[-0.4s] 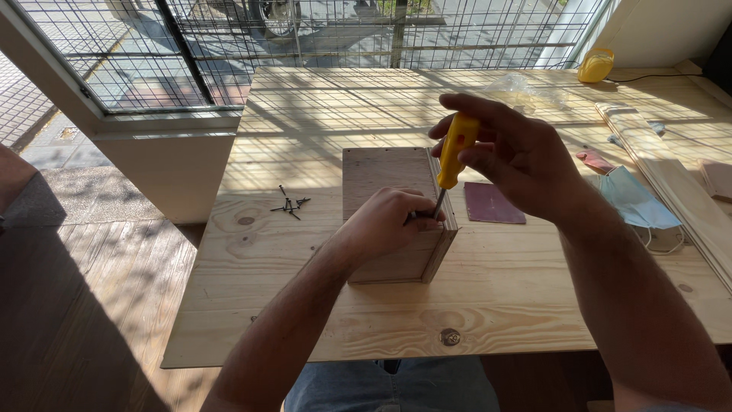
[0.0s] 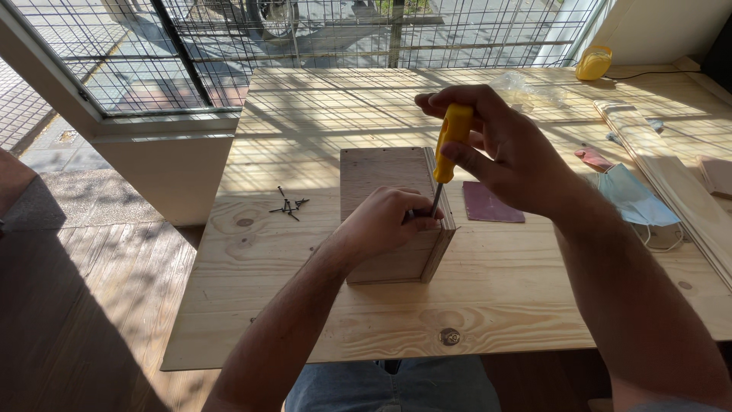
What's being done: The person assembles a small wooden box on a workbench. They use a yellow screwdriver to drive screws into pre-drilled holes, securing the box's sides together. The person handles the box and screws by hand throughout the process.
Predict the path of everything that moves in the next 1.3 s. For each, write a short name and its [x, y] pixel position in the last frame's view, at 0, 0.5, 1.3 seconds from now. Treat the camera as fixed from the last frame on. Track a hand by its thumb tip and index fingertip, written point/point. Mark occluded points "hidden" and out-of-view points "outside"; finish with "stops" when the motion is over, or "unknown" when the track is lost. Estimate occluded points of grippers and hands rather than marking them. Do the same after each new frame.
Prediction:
yellow-handled screwdriver: [448, 154] [450, 152] [475, 200]
left hand: [437, 223]/[438, 222] [436, 224]/[440, 219] [393, 276]/[336, 240]
right hand: [444, 145]/[437, 104] [435, 148]/[459, 127] [451, 196]/[443, 179]

